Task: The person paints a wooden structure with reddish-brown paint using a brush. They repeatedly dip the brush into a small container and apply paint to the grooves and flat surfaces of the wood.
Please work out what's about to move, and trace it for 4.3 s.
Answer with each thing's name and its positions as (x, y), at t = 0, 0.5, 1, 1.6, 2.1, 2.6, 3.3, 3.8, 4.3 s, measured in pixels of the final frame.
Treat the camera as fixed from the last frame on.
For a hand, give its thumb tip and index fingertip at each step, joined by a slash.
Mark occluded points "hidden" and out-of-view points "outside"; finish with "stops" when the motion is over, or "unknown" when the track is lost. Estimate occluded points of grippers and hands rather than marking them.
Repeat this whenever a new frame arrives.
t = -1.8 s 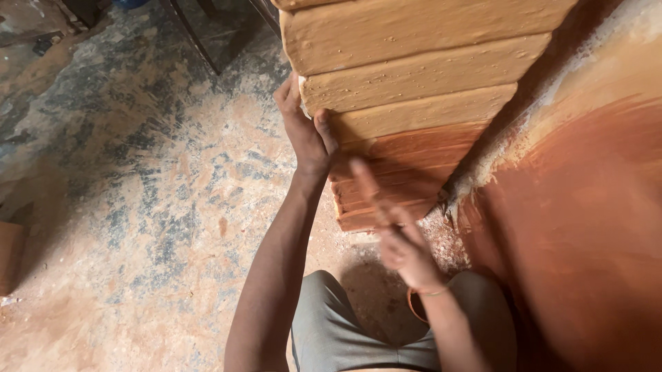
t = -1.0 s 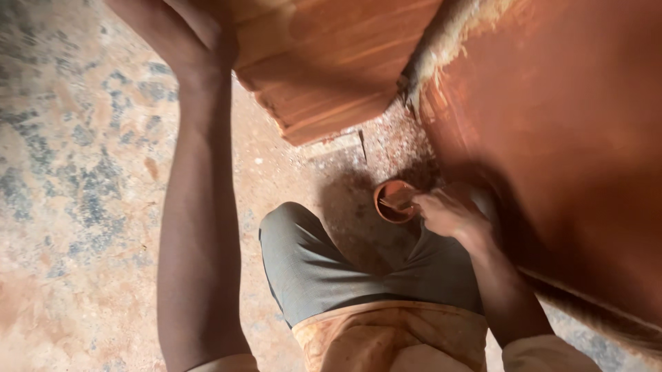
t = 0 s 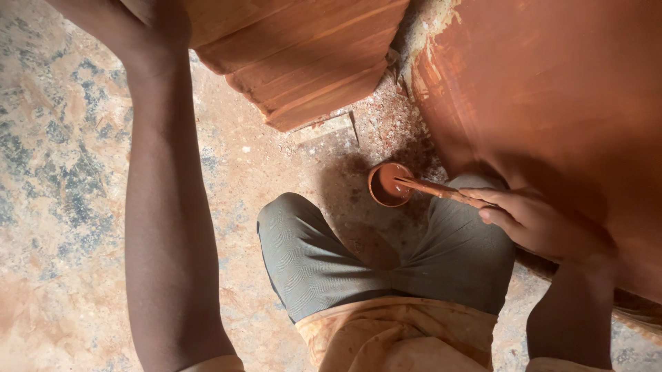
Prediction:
wide paintbrush with wooden handle: (430, 188) (407, 188) (409, 189) (384, 105) (464, 3) (248, 141) (389, 56) (289, 103) (375, 72)
right hand: (476, 215)/(463, 197) (433, 198)/(425, 189) (431, 195)/(422, 190) (425, 151)/(405, 120) (476, 83)/(473, 24) (261, 170)/(252, 154) (392, 95)/(393, 69) (312, 139)/(296, 109) (372, 107)/(378, 91)

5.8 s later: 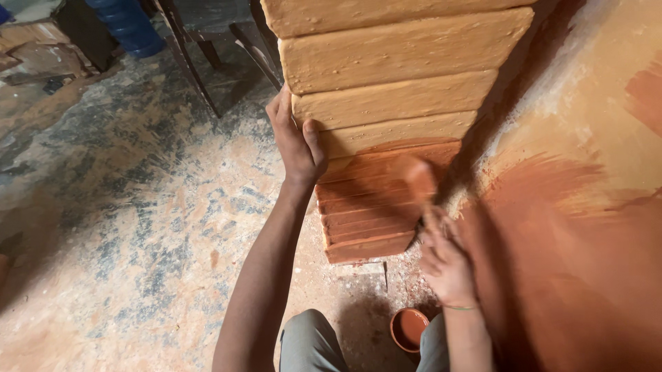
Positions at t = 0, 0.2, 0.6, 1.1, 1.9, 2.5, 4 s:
wide paintbrush with wooden handle: (426, 198) (498, 202) (330, 238) (433, 197) (401, 197) (336, 236) (464, 196)
right hand: (439, 234)/(430, 209) (485, 233)/(489, 212) (334, 246)/(323, 258) (439, 234)/(433, 207) (412, 227)/(405, 208) (338, 247)/(330, 226) (451, 225)/(457, 203)

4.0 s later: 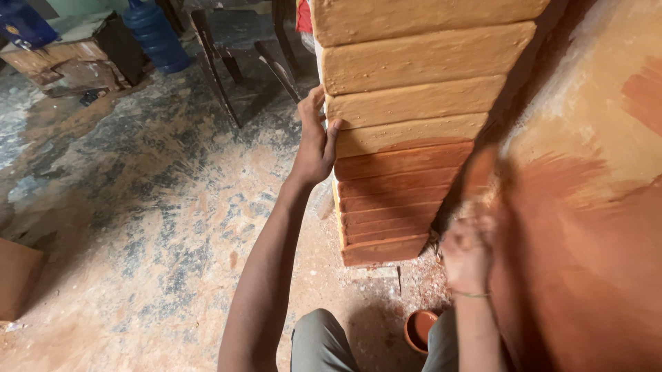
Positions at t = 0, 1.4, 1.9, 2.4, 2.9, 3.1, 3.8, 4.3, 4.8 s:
wide paintbrush with wooden handle: (476, 191) (419, 187) (382, 236) (361, 222) (388, 207) (428, 179) (441, 210) (433, 241) (430, 289)
left hand: (340, 117)/(323, 83) (338, 115)/(320, 83) (339, 115)/(322, 82) (339, 115)/(322, 82) (339, 113)/(322, 80) (340, 114)/(322, 81) (335, 116)/(317, 85) (334, 116)/(315, 85) (344, 207)/(336, 195)
right hand: (463, 218)/(469, 199) (424, 225)/(424, 207) (384, 256)/(381, 242) (367, 248)/(365, 235) (397, 238)/(393, 221) (427, 224)/(430, 198) (443, 231)/(441, 222) (433, 258)/(437, 250) (440, 296)/(437, 289)

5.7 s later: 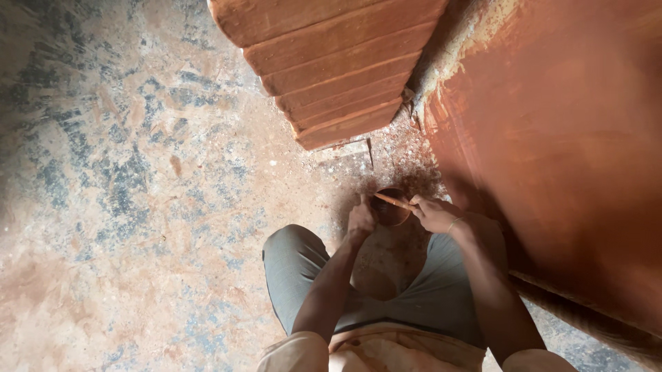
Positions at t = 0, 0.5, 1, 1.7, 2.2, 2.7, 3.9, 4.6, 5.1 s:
wide paintbrush with wooden handle: (399, 204) (394, 203) (387, 215) (360, 139) (368, 65) (395, 85) (459, 1) (364, 132) outside
small round paint container: (390, 207) (369, 208) stops
left hand: (372, 206)/(367, 197) (352, 202)/(346, 195) (297, 178)/(290, 165) (211, 79)/(170, 34) outside (207, 7)/outside (207, 16)/outside (203, 21)/outside (186, 25)/outside
right hand: (413, 209)/(414, 203) (417, 217)/(410, 206) (400, 224)/(399, 215) (388, 190)/(379, 163) (373, 115)/(372, 108) (416, 125)/(403, 104) (497, 66)/(473, 41) (378, 164)/(371, 142) (471, 81)/(448, 1)

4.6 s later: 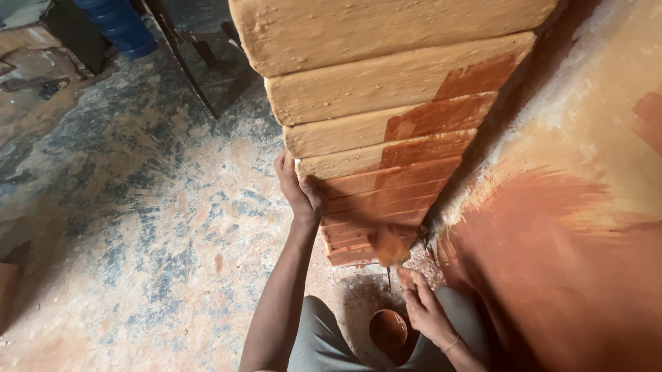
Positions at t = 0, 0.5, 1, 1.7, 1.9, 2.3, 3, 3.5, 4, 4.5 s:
wide paintbrush with wooden handle: (394, 259) (440, 176) (361, 241) (417, 139) (353, 201) (366, 238) (357, 196) (393, 219) (451, 166) (419, 238)
left hand: (305, 176)/(293, 145) (296, 178)/(295, 144) stops
right hand: (404, 290)/(400, 269) (478, 249)/(463, 201) (373, 283)/(374, 257) (430, 234)/(434, 169) (367, 254)/(364, 221) (388, 272)/(375, 249) (368, 241)/(364, 220) (427, 253)/(411, 229) (446, 224)/(453, 216) (422, 265)/(423, 255)

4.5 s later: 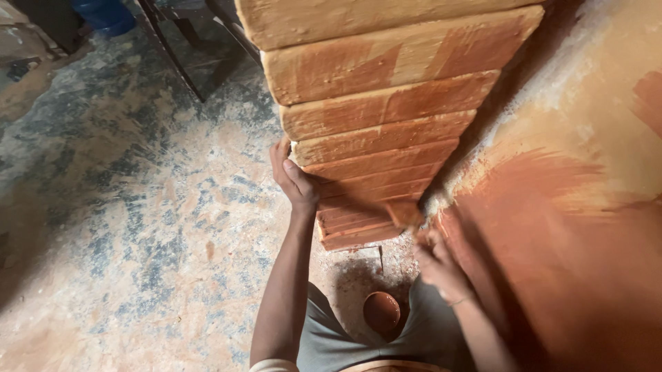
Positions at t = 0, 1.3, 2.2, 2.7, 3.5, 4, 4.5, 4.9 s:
wide paintbrush with wooden handle: (412, 223) (361, 266) (388, 240) (359, 246) (336, 261) (375, 252) (326, 263) (415, 238)
left hand: (287, 160)/(291, 133) (370, 288)/(380, 279) (385, 266)/(380, 249) (373, 267)/(362, 250) (347, 273)/(335, 262) (379, 267)/(378, 256) (346, 275)/(331, 269) (408, 268)/(405, 255)
right hand: (416, 249)/(416, 240) (382, 293)/(377, 279) (424, 209)/(431, 189) (429, 210)/(433, 190) (430, 211)/(432, 189) stops

